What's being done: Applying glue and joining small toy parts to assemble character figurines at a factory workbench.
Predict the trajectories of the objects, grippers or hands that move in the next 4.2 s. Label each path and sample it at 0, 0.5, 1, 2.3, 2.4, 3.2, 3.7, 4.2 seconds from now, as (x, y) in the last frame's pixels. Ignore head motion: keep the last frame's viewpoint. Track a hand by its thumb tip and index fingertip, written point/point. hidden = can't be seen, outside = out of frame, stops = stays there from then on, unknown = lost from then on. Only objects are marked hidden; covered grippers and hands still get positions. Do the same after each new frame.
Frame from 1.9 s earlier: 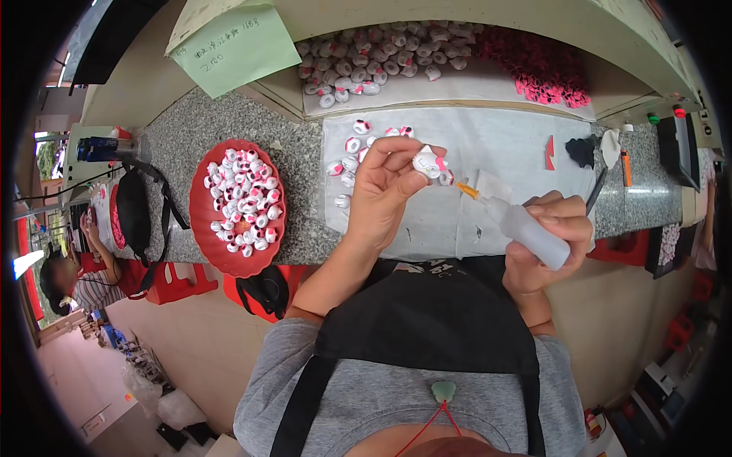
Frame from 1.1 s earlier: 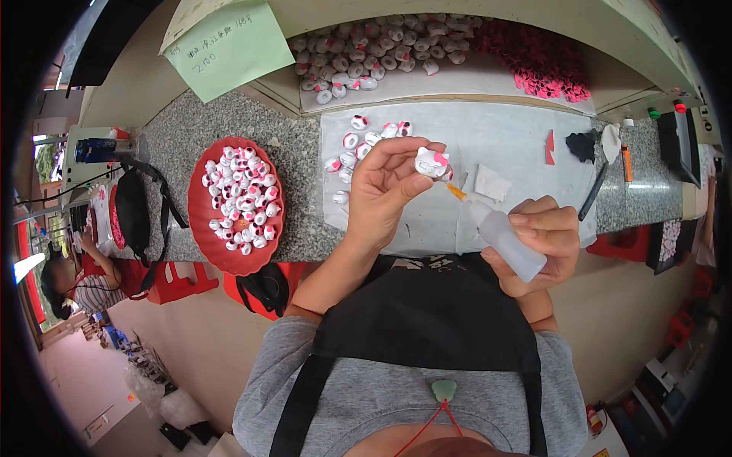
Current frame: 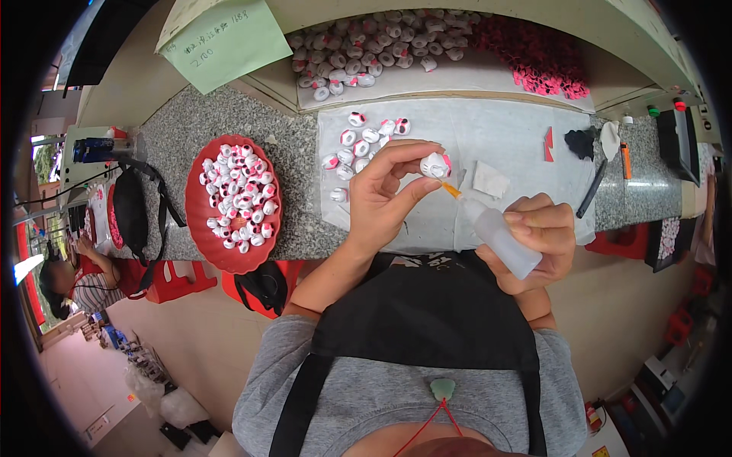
translucent glue bottle with orange nozzle: (501, 236) (525, 177) (503, 46) (491, 181) (488, 183) (491, 188) (490, 186) (509, 162)
white toy cat head with pink bow: (436, 166) (405, 145) (389, 143) (437, 165) (442, 172) (453, 176) (453, 179) (454, 138)
tiny pink toy sunglasses: hidden hidden hidden (445, 169) (449, 175) (456, 178) (456, 182) hidden
left hand: (437, 185)/(431, 149) (407, 166)/(397, 129) (388, 160)/(372, 123) (433, 181)/(435, 146) (433, 185)/(437, 153) (441, 190)/(445, 160) (441, 188)/(443, 162) (453, 148)/(457, 133)
right hand: (473, 245)/(520, 229) (504, 182)/(536, 164) (502, 48)/(502, 35) (454, 183)/(465, 163) (450, 191)/(456, 160) (454, 192)/(453, 161) (457, 193)/(454, 167) (486, 159)/(484, 134)

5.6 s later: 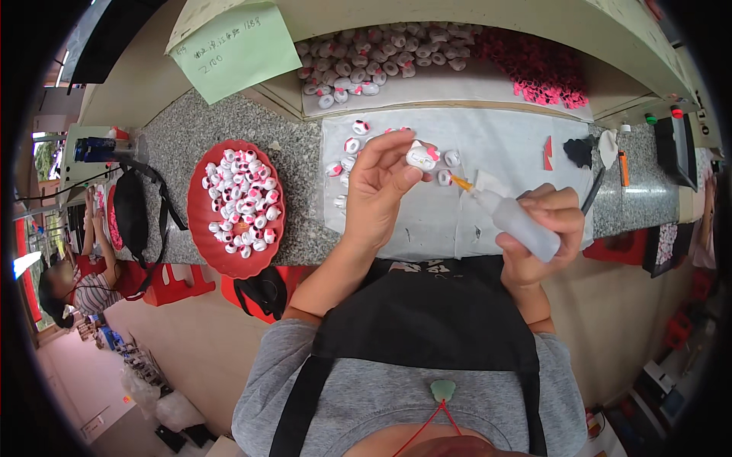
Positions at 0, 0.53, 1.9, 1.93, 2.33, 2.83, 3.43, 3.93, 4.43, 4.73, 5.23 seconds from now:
translucent glue bottle with orange nozzle: (518, 223) (501, 232) (503, 231) (504, 230) (530, 134) (527, 74) (503, 179) (490, 187) (490, 192) (491, 191) (495, 195)
white toy cat head with pink bow: (422, 157) (431, 164) (431, 168) (431, 168) (365, 136) (383, 146) (443, 162) (439, 171) (451, 190) (455, 184) (457, 185)
tiny pink toy sunglasses: hidden hidden hidden hidden hidden hidden (449, 179) (447, 179) (457, 195) (461, 188) (462, 189)
left hand: (419, 173)/(415, 140) (426, 180)/(423, 141) (432, 188)/(431, 152) (432, 188)/(432, 152) (371, 155)/(357, 121) (388, 162)/(377, 128) (436, 177)/(441, 151) (437, 188)/(438, 157) (440, 203)/(447, 180) (446, 200)/(452, 170) (449, 198)/(452, 169)
right hand: (490, 235)/(539, 212) (471, 244)/(515, 224) (473, 240)/(516, 223) (473, 237)/(516, 221) (521, 140)/(530, 124) (522, 76)/(528, 70) (463, 182)/(469, 175) (456, 188)/(468, 163) (450, 208)/(456, 179) (455, 199)/(458, 171) (462, 199)/(461, 173)

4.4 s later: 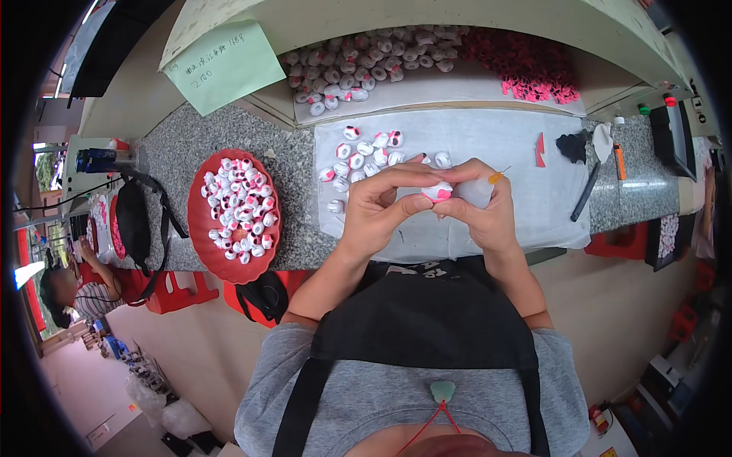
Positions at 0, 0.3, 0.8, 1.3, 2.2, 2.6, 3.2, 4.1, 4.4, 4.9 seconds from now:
translucent glue bottle with orange nozzle: (476, 191) (478, 190) (481, 194) (481, 191) (530, 190) (520, 193) (538, 191) (504, 237) (501, 239) (502, 243)
white toy cat head with pink bow: (437, 191) (441, 184) (443, 186) (444, 182) (413, 135) stops
white toy cat head with pink bow: (445, 65) (445, 65) (445, 65) (445, 65) hidden hidden (459, 76) (422, 171) (426, 173) (425, 177)
left hand: (427, 204)/(433, 181) (432, 200)/(437, 171) (435, 199)/(437, 170) (436, 195)/(439, 169) (444, 93)/(445, 84) (449, 68)/(454, 61) (459, 78)/(457, 71) (421, 189)/(415, 151) (425, 191)/(420, 152) (424, 195)/(418, 157)
right hand: (436, 208)/(442, 179) (442, 200)/(444, 172) (449, 199)/(447, 173) (449, 195)/(448, 172) (511, 185)/(514, 162) (513, 204)/(522, 176) (537, 197)/(541, 165) (473, 255)/(519, 226) (472, 253)/(515, 229) (477, 251)/(518, 234)

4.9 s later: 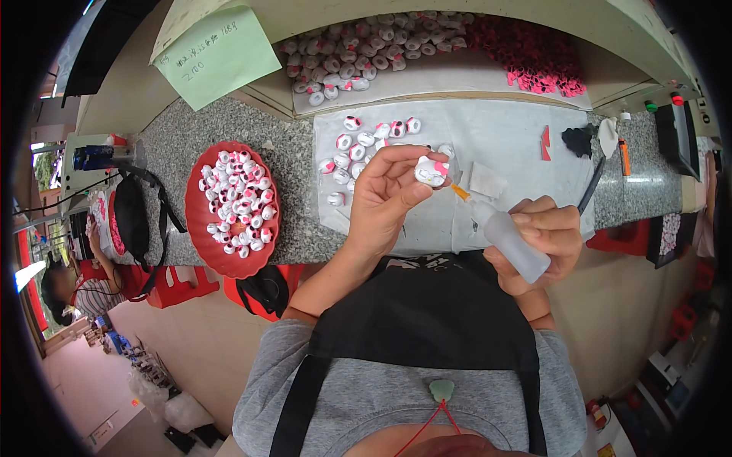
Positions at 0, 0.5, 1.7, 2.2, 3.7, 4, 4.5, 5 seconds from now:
translucent glue bottle with orange nozzle: (510, 241) (507, 241) (514, 225) (510, 66) (496, 181) (488, 176) (474, 187) (480, 191)
white toy cat head with pink bow: (431, 171) (435, 174) (433, 170) (378, 146) (428, 166) (431, 171) (437, 182) (442, 188)
left hand: (429, 189)/(423, 148) (436, 194)/(427, 154) (429, 187)/(425, 155) (379, 162)/(358, 130) (426, 179)/(425, 150) (429, 183)/(430, 159) (426, 195)/(429, 167) (432, 201)/(437, 174)
right hand: (484, 249)/(528, 233) (479, 248)/(524, 233) (489, 234)/(529, 214) (505, 70)/(513, 62) (461, 179)/(466, 173) (451, 182)/(456, 176) (436, 199)/(442, 166) (442, 202)/(444, 174)

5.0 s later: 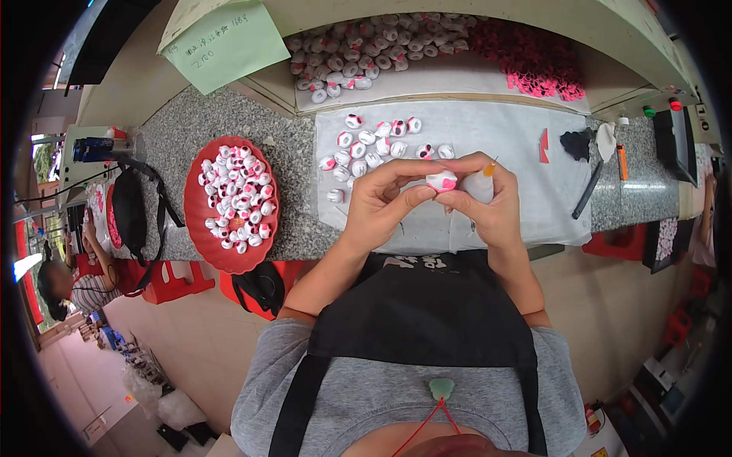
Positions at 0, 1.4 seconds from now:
translucent glue bottle with orange nozzle: (478, 186) (504, 162)
white toy cat head with pink bow: (441, 181) (412, 161)
left hand: (430, 195)/(436, 168) (409, 180)/(413, 159)
right hand: (440, 196)/(443, 169) (473, 156)/(478, 133)

